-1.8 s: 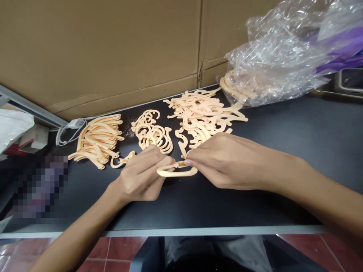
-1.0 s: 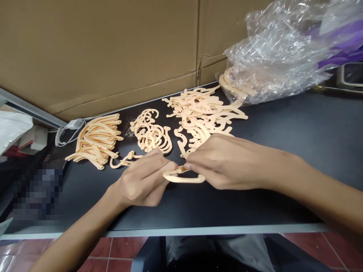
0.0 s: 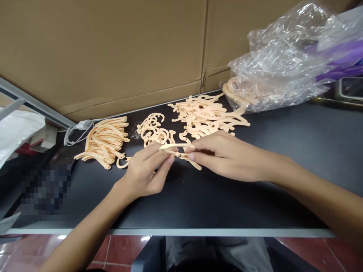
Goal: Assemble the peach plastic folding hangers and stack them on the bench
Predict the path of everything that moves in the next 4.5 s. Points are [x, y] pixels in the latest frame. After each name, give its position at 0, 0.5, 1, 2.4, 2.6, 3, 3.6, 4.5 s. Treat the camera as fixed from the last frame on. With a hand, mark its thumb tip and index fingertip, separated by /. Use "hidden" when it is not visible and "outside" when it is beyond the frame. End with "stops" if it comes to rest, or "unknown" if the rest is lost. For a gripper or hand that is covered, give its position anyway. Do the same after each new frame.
peach plastic folding hanger: [178, 154] [178, 156] [182, 162] [184, 171] [185, 173] [186, 173] [186, 164] [181, 157]
left hand: [171, 159]/[177, 156] [171, 160]/[178, 155] [173, 167]/[179, 166] [174, 175]/[183, 173] [176, 175]/[181, 174] [179, 176]/[183, 176] [180, 171]/[185, 167] [179, 161]/[179, 161]
right hand: [190, 157]/[200, 168] [191, 153]/[197, 166] [196, 158]/[198, 165] [196, 168]/[206, 179] [199, 171]/[206, 179] [198, 168]/[205, 175] [199, 163]/[211, 173] [193, 160]/[198, 163]

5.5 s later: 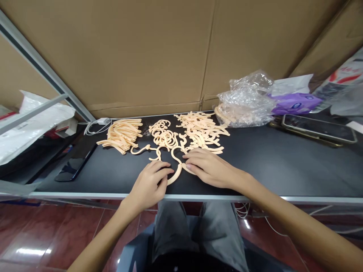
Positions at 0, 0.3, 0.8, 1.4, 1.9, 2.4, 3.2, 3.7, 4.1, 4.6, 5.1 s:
peach plastic folding hanger: [181, 165] [181, 164] [181, 163] [183, 164] [173, 160] [174, 160] [175, 163] [175, 158] stops
left hand: [165, 175]/[175, 172] [165, 173]/[175, 170] [170, 151]/[176, 142] [173, 138]/[176, 134] [144, 169]/[150, 158] [148, 165]/[155, 157] [145, 173]/[149, 170] [150, 173]/[151, 172] [142, 176]/[141, 161] [140, 184]/[140, 164] [140, 183]/[139, 165]
right hand: [188, 166]/[185, 168] [194, 160]/[189, 159] [189, 173]/[181, 166] [192, 172]/[183, 167] [205, 171]/[197, 163] [215, 162]/[209, 153] [221, 181]/[213, 170] [219, 182]/[210, 172] [231, 177]/[226, 160] [233, 184]/[229, 161] [204, 143]/[201, 145]

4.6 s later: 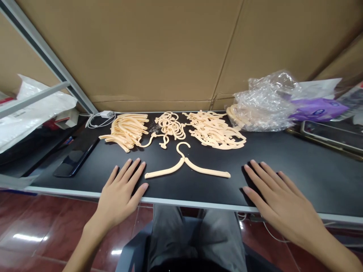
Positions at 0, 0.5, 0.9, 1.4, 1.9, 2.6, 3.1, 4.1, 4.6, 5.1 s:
peach plastic folding hanger: [184, 159] [184, 159] [184, 159] [184, 159] [184, 159] [182, 158] [173, 152] [167, 157] stops
peach hanger end piece: hidden hidden hidden [221, 131] [207, 138] [220, 139] [222, 141] [221, 159] stops
left hand: [144, 185]/[145, 163] [144, 184]/[144, 164] [144, 183]/[144, 163] [188, 144]/[187, 128] [200, 139]/[200, 136] [211, 155]/[209, 150] [210, 162]/[210, 162] [209, 159]/[206, 161] [210, 160]/[206, 163] [211, 161]/[207, 162]
right hand: [247, 192]/[244, 167] [218, 146]/[214, 147] [210, 137]/[208, 141] [220, 127]/[217, 131] [211, 137]/[207, 137] [218, 135]/[213, 139] [221, 137]/[218, 142] [222, 159]/[222, 164] [221, 160]/[222, 166] [222, 160]/[225, 169]

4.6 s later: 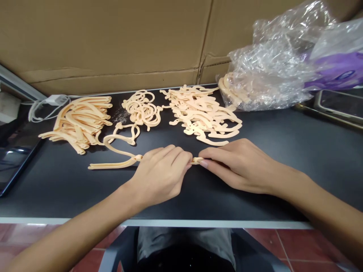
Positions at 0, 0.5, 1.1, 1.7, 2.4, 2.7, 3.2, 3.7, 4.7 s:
peach plastic folding hanger: [138, 158] [139, 158] [144, 159] [145, 157] [143, 158] [142, 158] [139, 160] [139, 159] [145, 155]
peach hanger end piece: [203, 161] [205, 162] [211, 171] [208, 171] [204, 170] [204, 170] [204, 171] [208, 164] [213, 164]
left hand: [189, 163]/[185, 166] [191, 164]/[186, 165] [195, 170]/[189, 173] [194, 171]/[188, 174] [193, 169]/[187, 174] [192, 169]/[190, 169] [191, 171]/[192, 171] [191, 166]/[192, 162] [144, 158]/[142, 149]
right hand: [204, 162]/[206, 167] [205, 163]/[209, 171] [206, 169]/[215, 178] [205, 169]/[210, 178] [209, 170]/[213, 177] [208, 171]/[213, 178] [207, 170]/[213, 179] [206, 166]/[209, 170] [214, 142]/[215, 146]

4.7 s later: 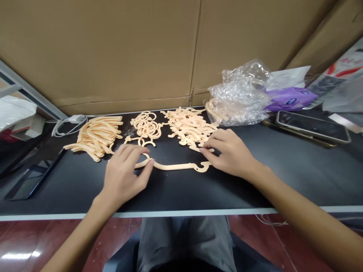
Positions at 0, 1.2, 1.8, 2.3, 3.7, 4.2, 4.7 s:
peach plastic folding hanger: [150, 161] [150, 188] [154, 211] [110, 255] [144, 171] [139, 169] [149, 162]
peach hanger end piece: [203, 166] [204, 166] [200, 164] [150, 173] [93, 249] [88, 220] [85, 213]
peach hanger end piece: hidden hidden hidden [218, 141] [195, 161] [193, 167] [199, 162]
left hand: [151, 160]/[149, 154] [132, 192]/[155, 190] [146, 217]/[163, 216] outside/[127, 261] [144, 172]/[147, 174] [148, 168]/[167, 161] [185, 163]/[186, 161]
right hand: [203, 149]/[204, 153] [199, 154]/[201, 157] [204, 147]/[205, 150] [208, 139]/[210, 142] [199, 156]/[198, 158] [197, 164]/[197, 163] [199, 165]/[201, 167]

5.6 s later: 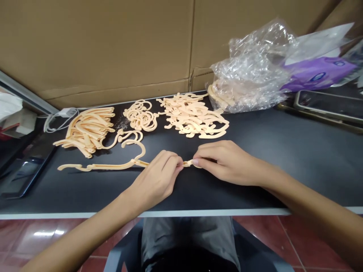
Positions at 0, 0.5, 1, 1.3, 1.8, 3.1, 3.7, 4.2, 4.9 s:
peach plastic folding hanger: [135, 161] [135, 163] [135, 161] [134, 163] [134, 162] [134, 164] [132, 167] [136, 165] [148, 165]
peach hanger end piece: [74, 166] [75, 164] [77, 162] [76, 164] [79, 164] [88, 159] [84, 160] [80, 161] [86, 181]
peach hanger end piece: [196, 162] [196, 168] [193, 170] [192, 169] [191, 172] [190, 173] [191, 175] [192, 170] [209, 172]
left hand: [179, 167]/[182, 169] [181, 171]/[183, 175] [182, 173]/[183, 179] [181, 172]/[182, 178] [181, 175]/[183, 179] [180, 176]/[182, 179] [181, 174]/[183, 177] [184, 173]/[186, 172] [95, 182]/[98, 169]
right hand: [194, 161]/[199, 170] [194, 165]/[197, 174] [194, 168]/[198, 176] [193, 168]/[201, 175] [194, 170]/[202, 179] [202, 173]/[200, 181] [204, 177]/[199, 183] [199, 169]/[203, 177] [206, 174]/[199, 168]

